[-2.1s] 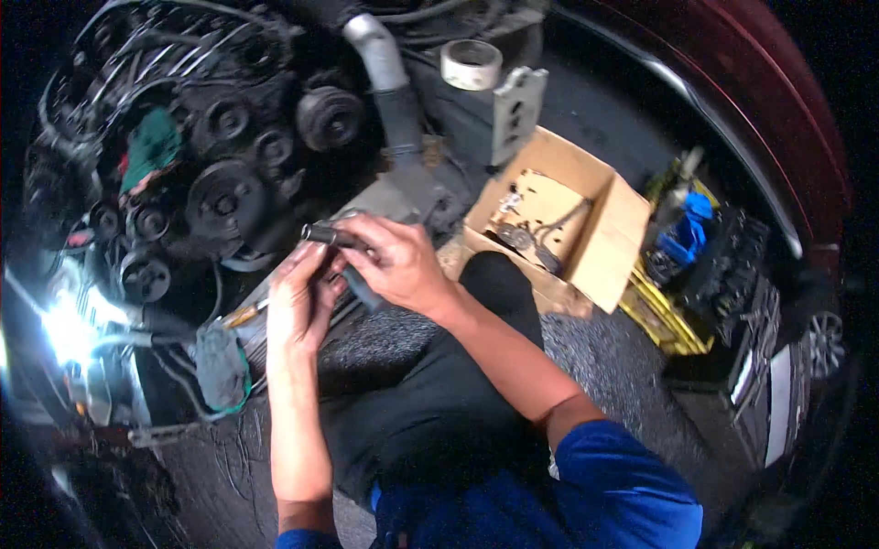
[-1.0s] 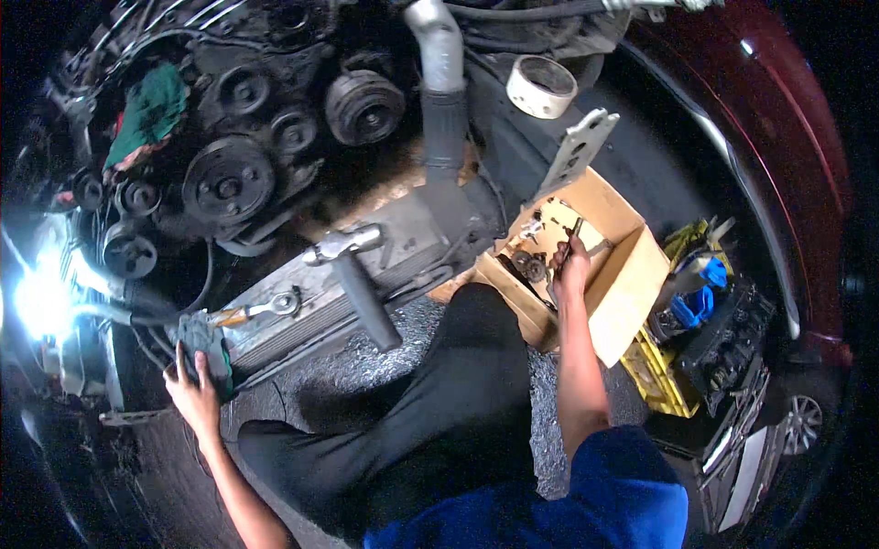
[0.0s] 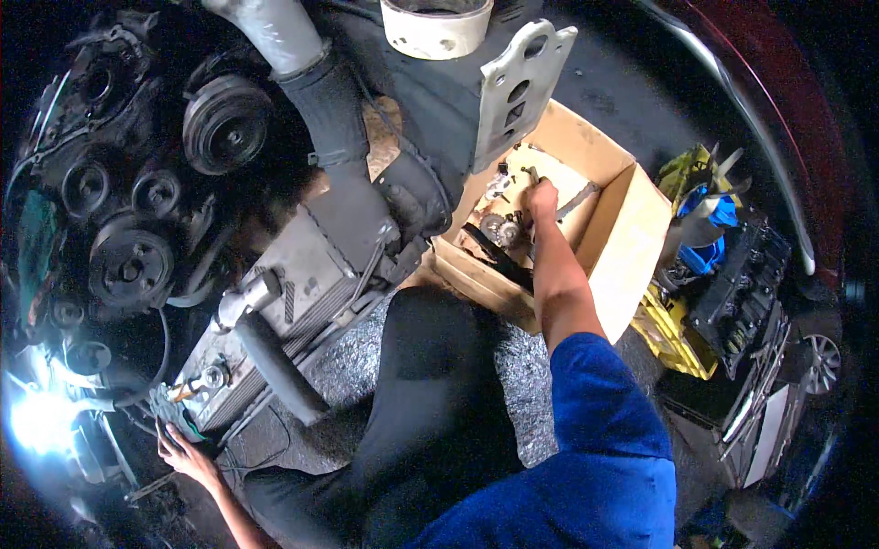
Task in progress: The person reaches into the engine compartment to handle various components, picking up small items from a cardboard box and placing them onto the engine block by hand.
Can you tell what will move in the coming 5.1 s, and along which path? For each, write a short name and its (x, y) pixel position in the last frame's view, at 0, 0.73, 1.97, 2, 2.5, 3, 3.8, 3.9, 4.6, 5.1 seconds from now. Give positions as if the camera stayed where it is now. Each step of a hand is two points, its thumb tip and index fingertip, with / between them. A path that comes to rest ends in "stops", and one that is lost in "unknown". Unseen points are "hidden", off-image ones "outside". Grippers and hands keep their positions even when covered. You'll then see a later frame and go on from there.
metal socket with extension: (533, 177) (535, 159) (74, 84) (76, 77) (116, 82) (120, 79) (124, 77) (112, 94) (126, 79) (128, 69)
left hand: (169, 427)/(156, 420) (167, 432)/(156, 426) (169, 408)/(161, 410) stops
right hand: (530, 186)/(535, 184) (527, 161)/(526, 159) (71, 93)/(101, 61) (69, 86)/(98, 56) (112, 74)/(132, 74) (131, 64)/(115, 88) (126, 73)/(151, 65) (116, 108)/(137, 75) (128, 68)/(126, 79) (133, 58)/(146, 72)

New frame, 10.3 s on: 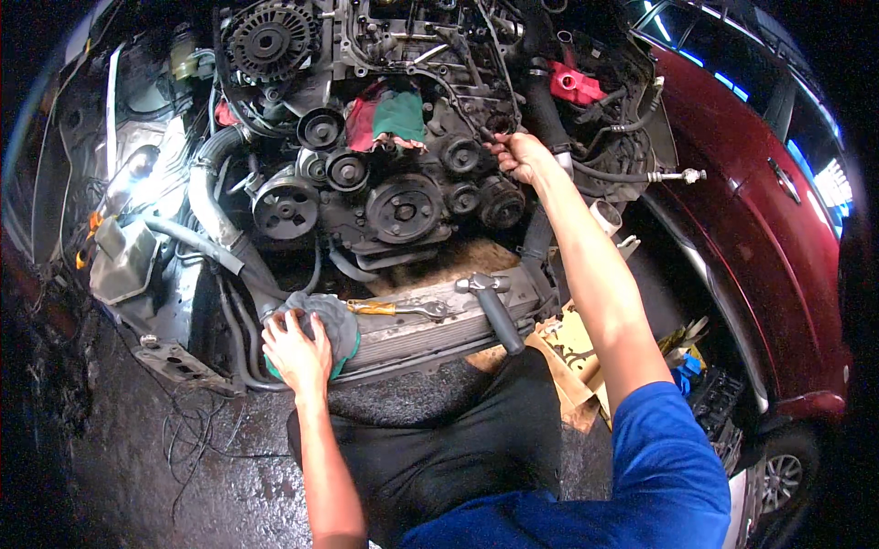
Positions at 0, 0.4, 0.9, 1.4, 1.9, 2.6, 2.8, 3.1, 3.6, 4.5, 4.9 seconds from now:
right hand: (498, 135)/(496, 143) (495, 135)/(500, 152) (494, 132)/(495, 143) (489, 140)/(501, 148) (486, 137)/(497, 148) (488, 138)/(499, 139) (491, 138)/(502, 137) (491, 142)/(500, 141) (488, 143)/(500, 138) (491, 139)/(500, 140) (493, 144)/(482, 119)

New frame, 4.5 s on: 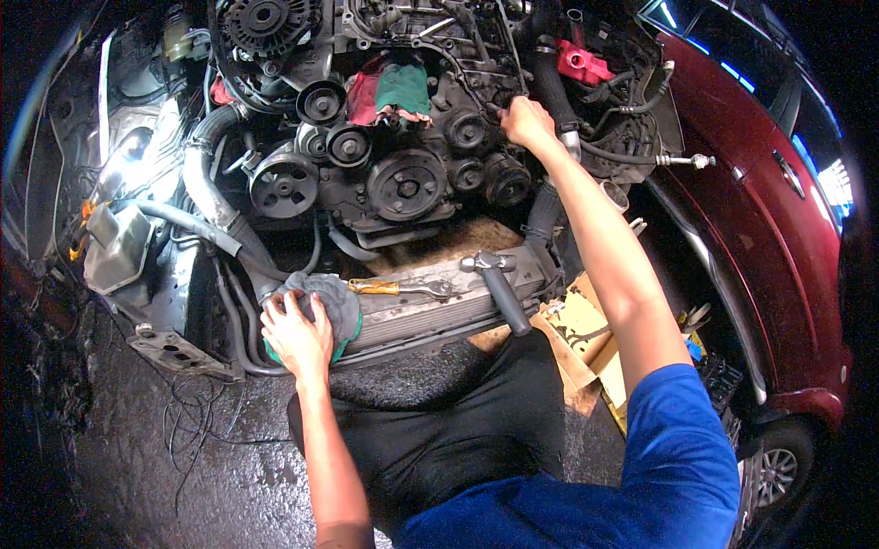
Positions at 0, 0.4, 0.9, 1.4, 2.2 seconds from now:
right hand: (504, 115)/(513, 117) (507, 121)/(495, 95) stops

